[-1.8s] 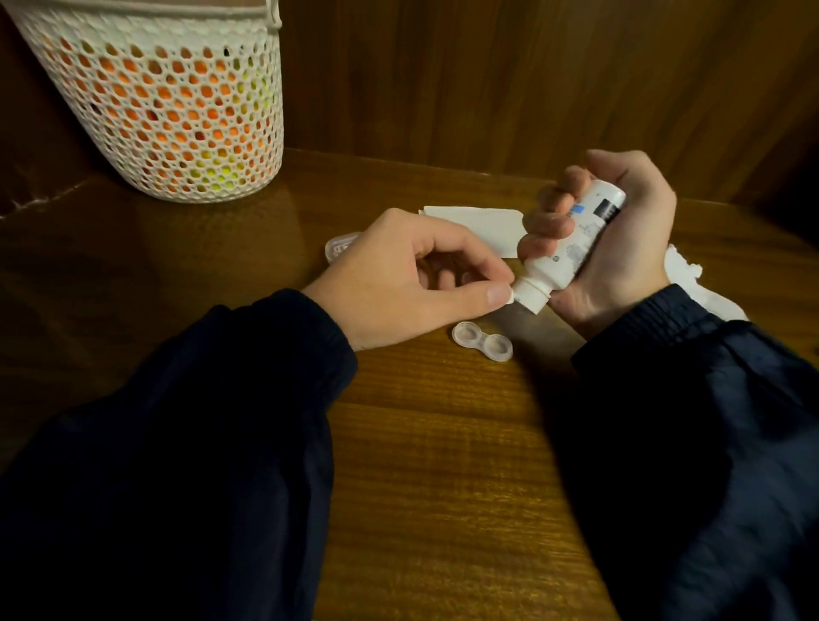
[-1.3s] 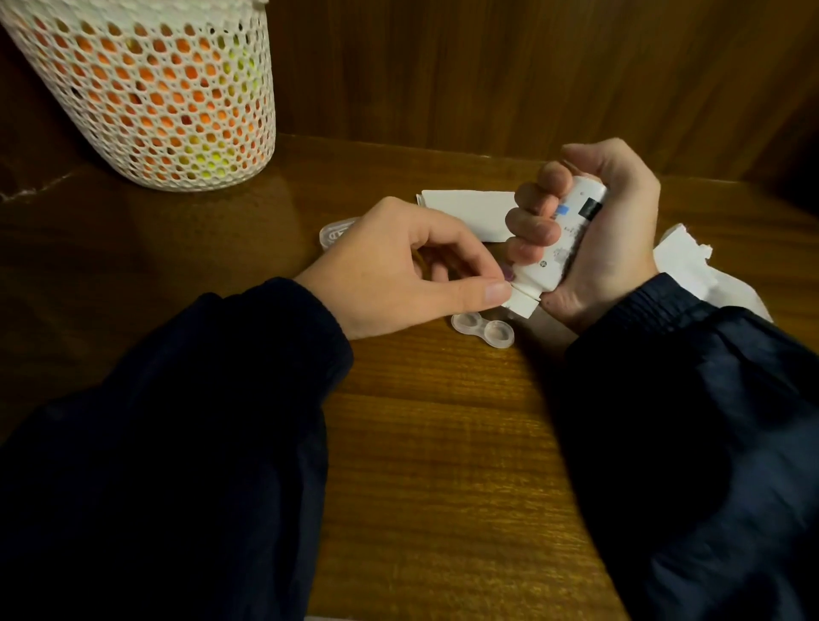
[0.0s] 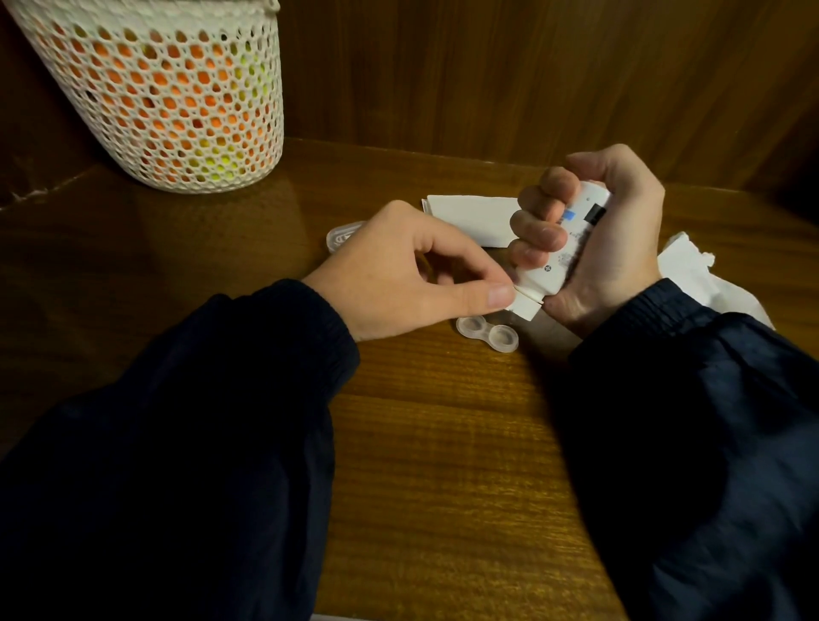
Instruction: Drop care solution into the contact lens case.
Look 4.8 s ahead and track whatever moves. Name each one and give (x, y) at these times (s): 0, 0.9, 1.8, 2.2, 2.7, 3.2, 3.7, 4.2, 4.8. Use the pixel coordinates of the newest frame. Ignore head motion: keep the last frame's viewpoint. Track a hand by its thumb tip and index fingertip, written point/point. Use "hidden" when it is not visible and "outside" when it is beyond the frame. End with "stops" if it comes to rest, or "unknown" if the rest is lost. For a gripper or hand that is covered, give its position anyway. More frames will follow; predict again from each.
small white solution bottle: (559, 250) (559, 250) (558, 250) (543, 223) (525, 233) (519, 238) stops
left hand: (492, 294)/(500, 288) (493, 294)/(499, 289) (492, 294)/(497, 291) (470, 263)/(477, 262) (465, 272)/(468, 271) stops
right hand: (560, 166)/(573, 200) (561, 166)/(573, 199) (557, 166)/(569, 201) (556, 125)/(553, 170) (529, 142)/(529, 184) (522, 155)/(526, 192) stops

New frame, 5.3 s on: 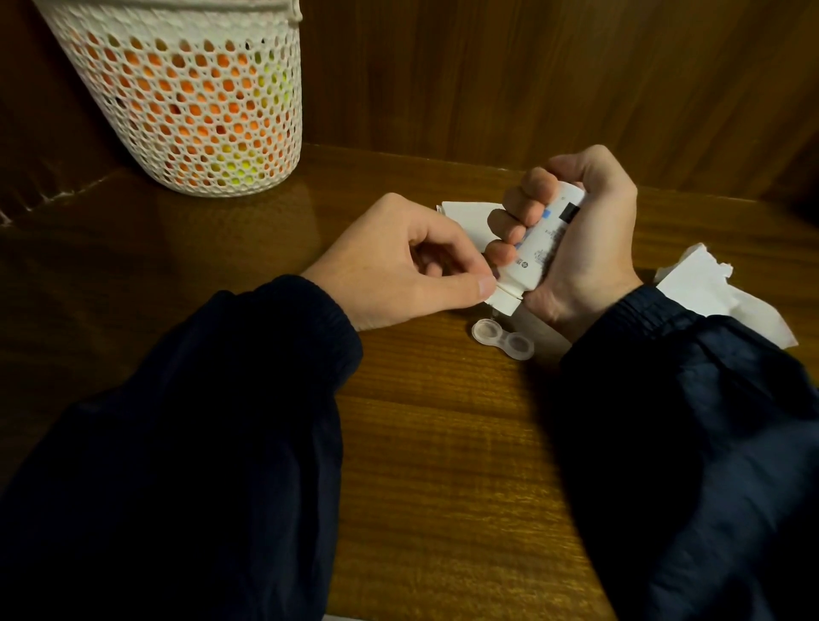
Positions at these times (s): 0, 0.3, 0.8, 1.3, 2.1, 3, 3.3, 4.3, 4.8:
small white solution bottle: (539, 247) (539, 247) (545, 241) (593, 256) (582, 263) (583, 259) (584, 251) (501, 176) (515, 165)
left hand: (481, 284)/(485, 280) (479, 284)/(483, 281) (483, 281)/(487, 277) (508, 297)/(518, 292) (509, 300)/(516, 295) (509, 301)/(517, 294) (503, 284)/(515, 277) (409, 153)/(422, 152) (437, 170)/(440, 154)
right hand: (545, 167)/(551, 204) (545, 167)/(553, 202) (551, 158)/(549, 193) (592, 166)/(592, 206) (577, 180)/(581, 215) (580, 175)/(585, 212) (589, 163)/(585, 201) (493, 195)/(469, 196) (510, 174)/(476, 189)

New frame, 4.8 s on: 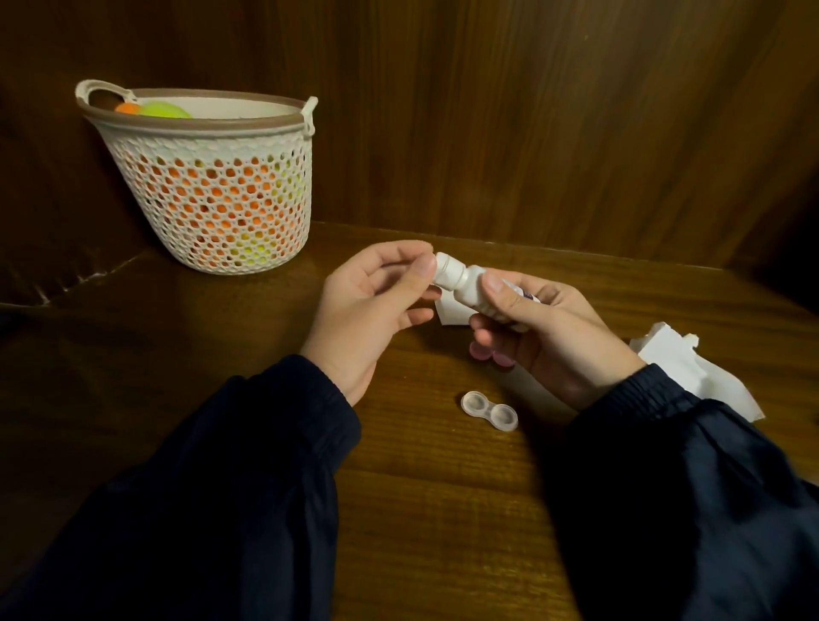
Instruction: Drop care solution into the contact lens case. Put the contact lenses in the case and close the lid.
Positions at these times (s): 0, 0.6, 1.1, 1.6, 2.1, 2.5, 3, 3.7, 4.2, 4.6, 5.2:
small white solution bottle: (482, 287) (487, 296) (540, 269) (601, 299) (607, 301) stops
pink lens case cap: (504, 359) (504, 359) (504, 359) (504, 359) (504, 359) (510, 346) (519, 328) (512, 404) (506, 410) stops
left hand: (426, 266)/(429, 251) (438, 283)/(450, 256) (463, 277)/(457, 243) (498, 341)/(488, 360) (478, 333)/(475, 344) (498, 411)/(504, 367) (496, 418)/(502, 386) (492, 412)/(488, 395) stops
right hand: (486, 276)/(461, 279) (490, 288)/(461, 290) (509, 285)/(514, 258) (562, 304)/(602, 287) (499, 339)/(500, 309) (491, 357)/(493, 328) (513, 331)/(510, 316) (513, 419)/(505, 382) (507, 426)/(500, 390) (500, 435)/(497, 382) (500, 432)/(497, 391)

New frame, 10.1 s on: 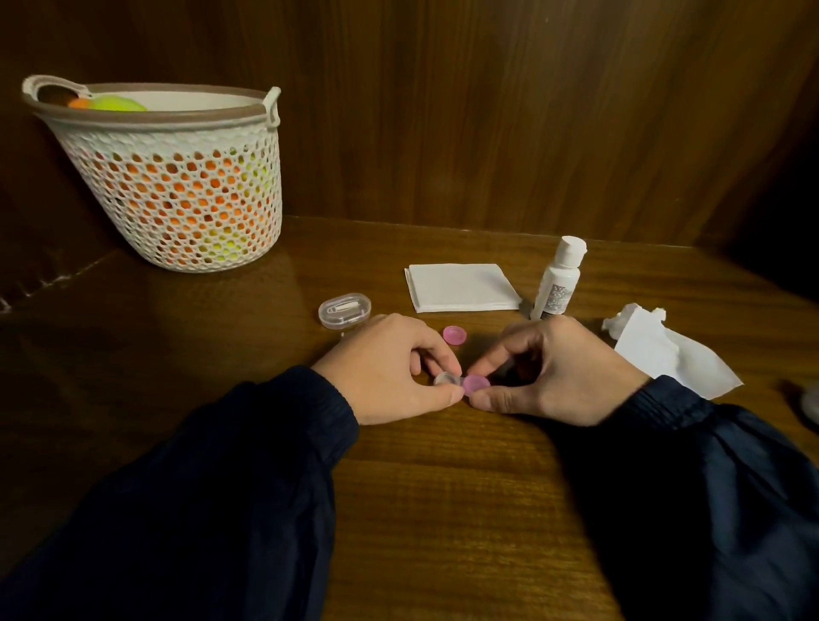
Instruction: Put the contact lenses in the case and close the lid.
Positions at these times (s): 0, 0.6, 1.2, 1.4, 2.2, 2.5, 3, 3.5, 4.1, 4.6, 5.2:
pink lens case cap: (454, 335) (456, 337) (464, 327) (459, 325) (451, 379) (450, 379) (449, 382) (451, 387) (448, 381) stops
left hand: (462, 387)/(463, 376) (471, 369)/(454, 366) (442, 315)/(441, 324) (457, 324)/(450, 335) (421, 295)/(432, 339) (426, 299)/(435, 341) (436, 307)/(440, 346) (460, 371)/(454, 354) (465, 385)/(459, 371) (471, 400)/(446, 379) (462, 391)/(467, 367)
right hand: (469, 401)/(465, 379) (476, 344)/(440, 325) (470, 331)/(462, 311) (466, 335)/(459, 312) (447, 393)/(446, 370) (448, 395)/(443, 369) (448, 399)/(441, 369) (475, 399)/(459, 355) (475, 395)/(462, 374) stops

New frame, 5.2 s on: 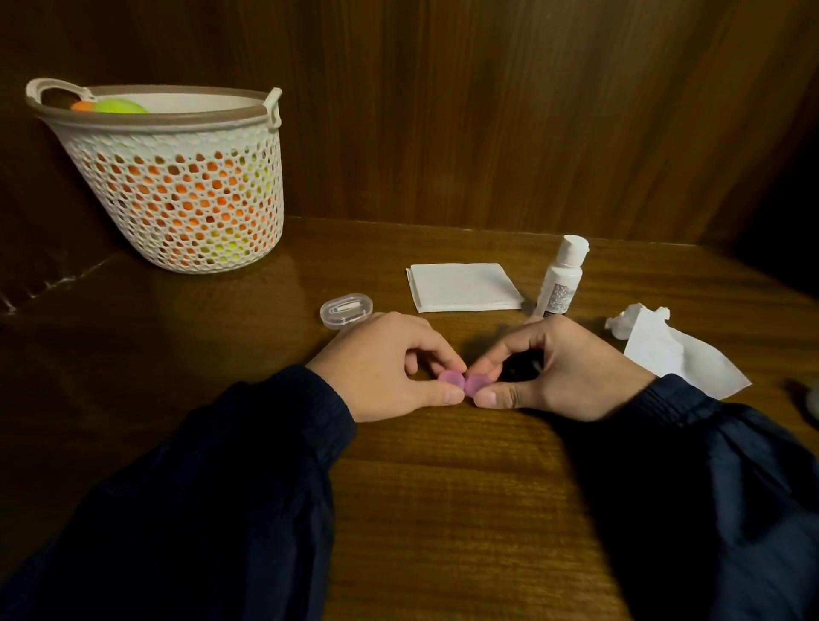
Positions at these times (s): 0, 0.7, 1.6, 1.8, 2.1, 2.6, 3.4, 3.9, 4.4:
left hand: (464, 391)/(469, 368) (470, 393)/(460, 370) (462, 383)/(472, 371) (460, 383)/(473, 368) (482, 400)/(468, 352) (470, 388)/(462, 366) (468, 381)/(457, 370) (474, 377)/(450, 362) (471, 380)/(458, 357)

